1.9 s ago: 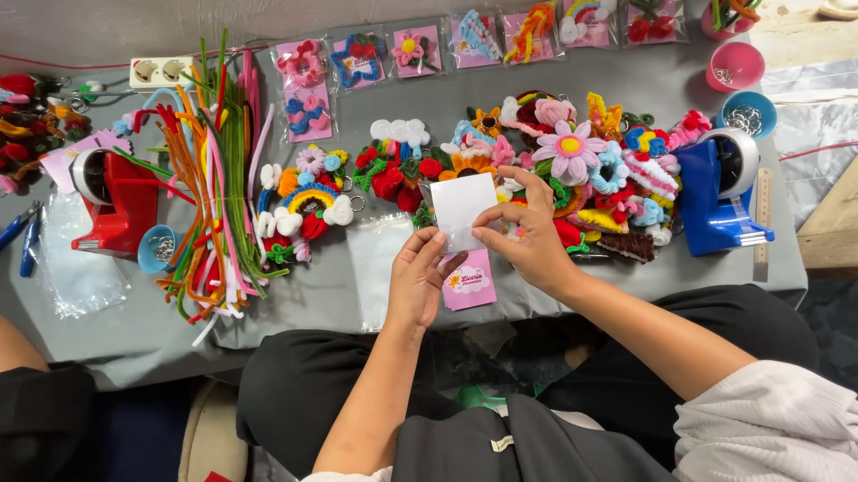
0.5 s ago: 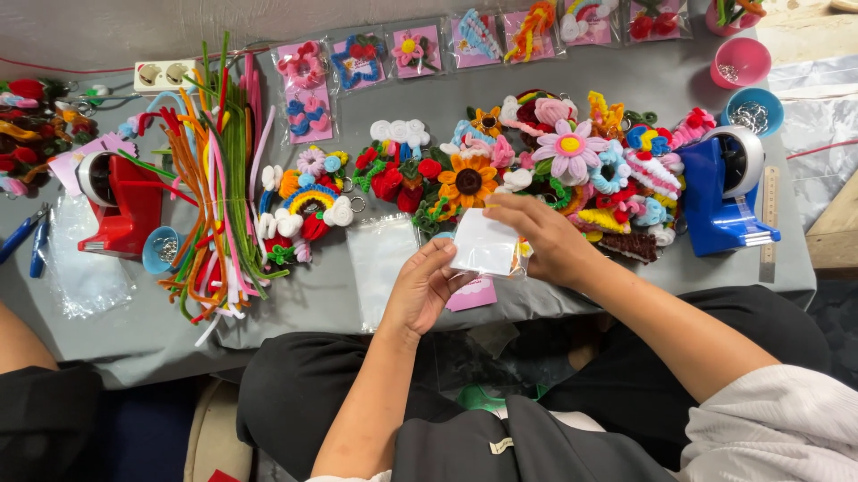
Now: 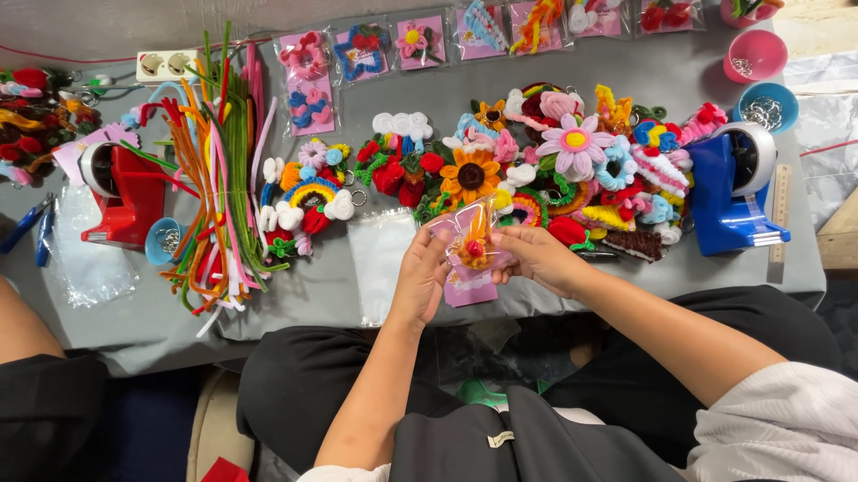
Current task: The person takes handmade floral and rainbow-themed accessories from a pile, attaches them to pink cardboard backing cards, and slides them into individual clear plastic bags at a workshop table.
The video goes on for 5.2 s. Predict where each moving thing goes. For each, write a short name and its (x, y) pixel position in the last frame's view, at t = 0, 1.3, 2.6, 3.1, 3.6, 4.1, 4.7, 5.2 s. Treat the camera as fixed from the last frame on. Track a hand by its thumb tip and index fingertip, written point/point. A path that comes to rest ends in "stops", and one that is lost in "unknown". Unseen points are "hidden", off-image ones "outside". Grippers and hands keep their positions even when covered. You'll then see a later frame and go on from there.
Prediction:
packaged orange hair clip on pink card: (469, 244) (479, 238) (478, 233) (356, 73) (364, 91) (365, 104) stops
left hand: (447, 232)/(450, 216) (471, 256)/(460, 221) (447, 223)/(444, 223) (317, 64)/(318, 55) (329, 74)/(326, 72) (327, 89)/(328, 88) (436, 156)/(427, 146) (431, 167)/(417, 158)
right hand: (494, 238)/(484, 247) (510, 218)/(509, 200) (517, 202)/(511, 198) (531, 209)/(519, 206) (520, 208)/(508, 209) (514, 211)/(507, 212) (522, 215)/(515, 205) (570, 135)/(570, 114)

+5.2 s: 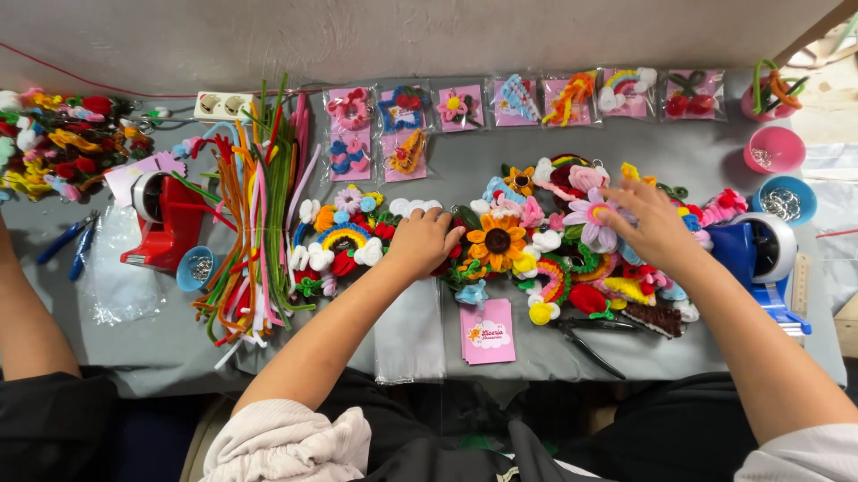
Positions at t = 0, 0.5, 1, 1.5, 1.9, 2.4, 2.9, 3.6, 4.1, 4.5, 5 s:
clear plastic bag: (409, 332) (409, 332) (409, 332) (409, 332) (409, 332) (409, 332) (409, 332) (392, 346) (436, 298) (476, 356) (473, 345)
pink backing card: (487, 331) (487, 331) (487, 331) (487, 331) (487, 331) (487, 331) (487, 331) (487, 331) (523, 312) (539, 251) (521, 252)
left hand: (462, 228)/(448, 217) (475, 159)/(466, 151) (470, 143)/(454, 136) (387, 215)/(394, 207) (381, 302)/(388, 291) (380, 311)/(359, 308) (363, 312)/(355, 308) (364, 324)/(367, 319) (396, 302)/(413, 295) (476, 326)/(480, 326) (477, 322)/(476, 318)
right hand: (599, 213)/(600, 193) (601, 231)/(596, 213) (597, 230)/(593, 212) (586, 233)/(585, 209) (547, 253)/(558, 234) (488, 346)/(497, 313) (488, 346)/(500, 317) (490, 329)/(503, 326) (532, 301)/(532, 301) (572, 251)/(573, 250) (562, 264)/(561, 253)

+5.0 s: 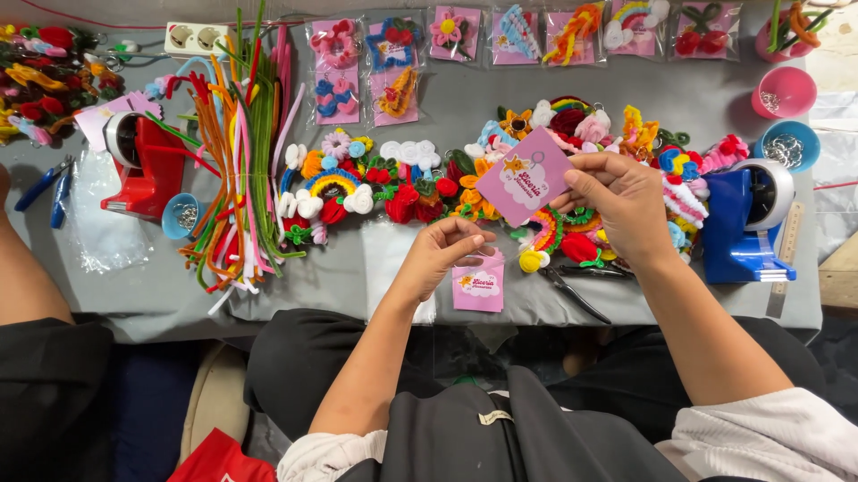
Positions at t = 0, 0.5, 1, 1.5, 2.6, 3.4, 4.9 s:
clear plastic bag: (476, 265) (476, 261) (482, 256) (496, 255) (499, 268) (402, 204) (353, 179)
pink backing card: (524, 177) (515, 206) (500, 229) (503, 243) (499, 264) (404, 208) (359, 188)
white cloud accessory with rainbow strands: (409, 157) (409, 157) (409, 157) (409, 157) (409, 157) (409, 157) (426, 143)
left hand: (482, 239)/(480, 236) (478, 235)/(473, 233) (480, 226)/(488, 221) (484, 251)/(489, 243) (488, 265)/(493, 253) (387, 197)/(388, 192) (338, 191)/(335, 171)
right hand: (572, 174)/(570, 163) (555, 195)/(552, 182) (537, 213)/(527, 203) (531, 227)/(523, 211) (537, 249)/(521, 235) (498, 156)/(492, 143) (449, 148)/(442, 132)

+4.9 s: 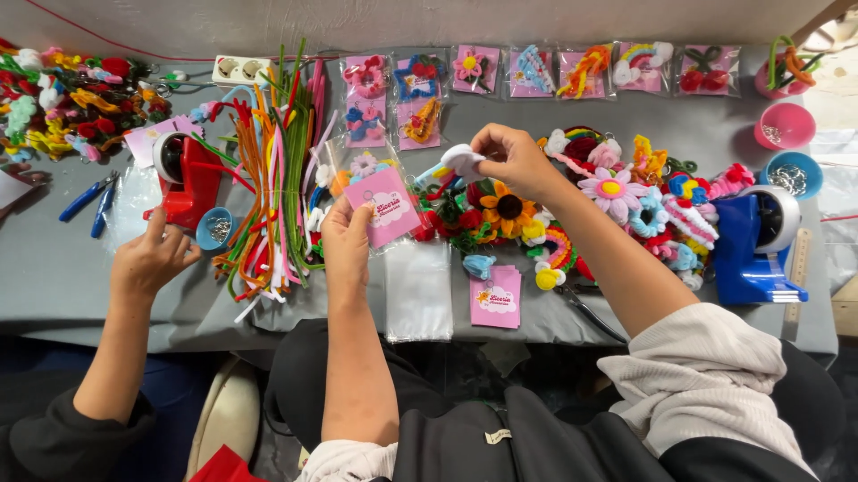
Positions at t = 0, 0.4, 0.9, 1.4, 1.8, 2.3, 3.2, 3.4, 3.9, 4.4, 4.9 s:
clear plastic bag: (379, 197) (397, 198) (444, 208) (479, 220) (520, 226) (538, 254) (538, 254) (553, 238) (533, 241) (530, 247) (525, 251)
pink backing card: (383, 206) (401, 209) (449, 220) (481, 232) (519, 245) (540, 275) (541, 278) (547, 250) (529, 261) (531, 265) (525, 268)
white cloud accessory with rainbow strands: (456, 165) (537, 171) (585, 209) (568, 222) (555, 236) (527, 239) (536, 246) (549, 253) (552, 243) stops
left hand: (369, 209)/(367, 189) (386, 211)/(384, 190) (436, 219)/(399, 171) (468, 232)/(484, 212) (557, 284)/(533, 219) (523, 258)/(529, 263) (527, 254)/(532, 269) (536, 263)/(550, 238) (530, 279)/(508, 215) (534, 284)/(529, 267) (529, 283)/(525, 270)
right hand: (478, 170)/(472, 155) (552, 184)/(554, 168) (605, 202)/(599, 189) (583, 220)/(583, 200) (569, 219)/(562, 208) (553, 249)/(548, 223) (575, 238)/(562, 236) (567, 232)/(564, 239) (585, 252)/(572, 226) (584, 256)/(557, 227) (571, 258)/(554, 229)

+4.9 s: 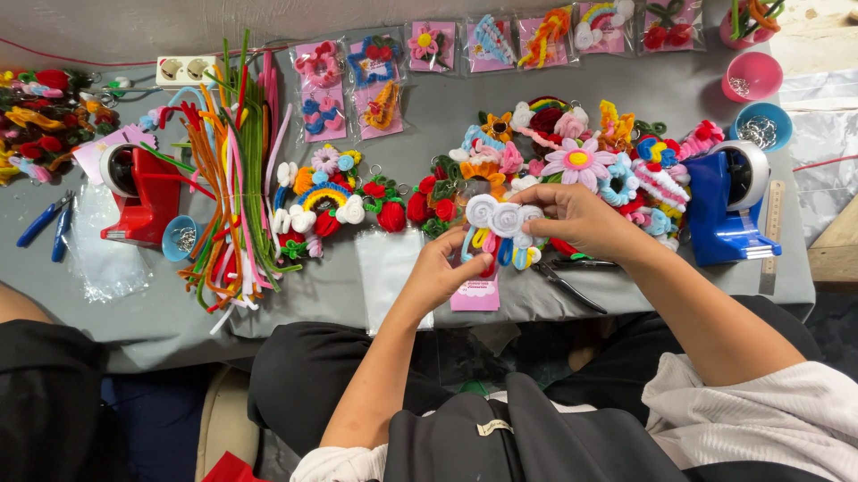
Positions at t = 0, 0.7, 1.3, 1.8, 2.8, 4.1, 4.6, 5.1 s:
clear plastic bag: (483, 230) (470, 225) (476, 226) (498, 262) (478, 240) (475, 240) stops
pink backing card: (484, 248) (463, 236) (473, 231) (502, 279) (476, 260) (472, 258) (472, 257) (467, 248)
white cloud accessory with rainbow strands: (501, 224) (499, 229) (491, 246) (481, 273) (494, 242) (500, 239) (505, 244) (495, 246)
left hand: (490, 262)/(486, 249) (472, 246)/(471, 241) (473, 240)/(474, 242) (470, 244)/(482, 247) (485, 245)/(488, 237) (480, 268)/(468, 265) (487, 271)/(473, 269) (477, 250)/(469, 255)
right hand: (528, 232)/(509, 205) (523, 239)/(508, 212) (507, 254)/(498, 235) (515, 261)/(486, 245) (513, 243)/(507, 229) (523, 232)/(509, 220) (528, 239)/(507, 223) (520, 252)/(504, 233)

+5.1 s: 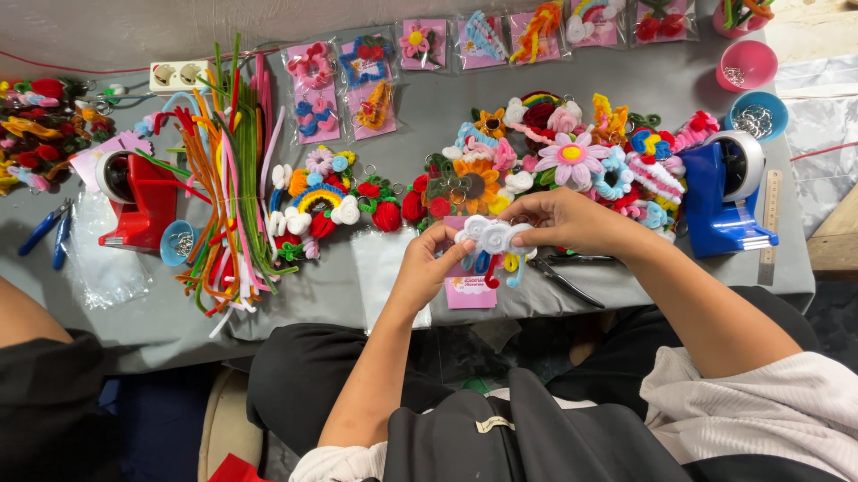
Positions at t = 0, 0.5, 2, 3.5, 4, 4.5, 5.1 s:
clear plastic bag: (469, 230) (472, 234) (473, 233) (483, 270) stops
pink backing card: (464, 244) (466, 246) (474, 254) (480, 272) (481, 278) (484, 281) (478, 274)
white cloud accessory with rainbow strands: (492, 241) (496, 245) (491, 247) (562, 163) (546, 189) stops
left hand: (474, 245)/(467, 250) (476, 249)/(468, 256) (464, 235)/(469, 237) (472, 266)/(480, 246) stops
right hand: (517, 246)/(501, 228) (508, 245)/(500, 235) (515, 239)/(503, 241) (578, 159)/(572, 131) (557, 185)/(543, 161) (557, 183)/(541, 161) (567, 183)/(551, 161)

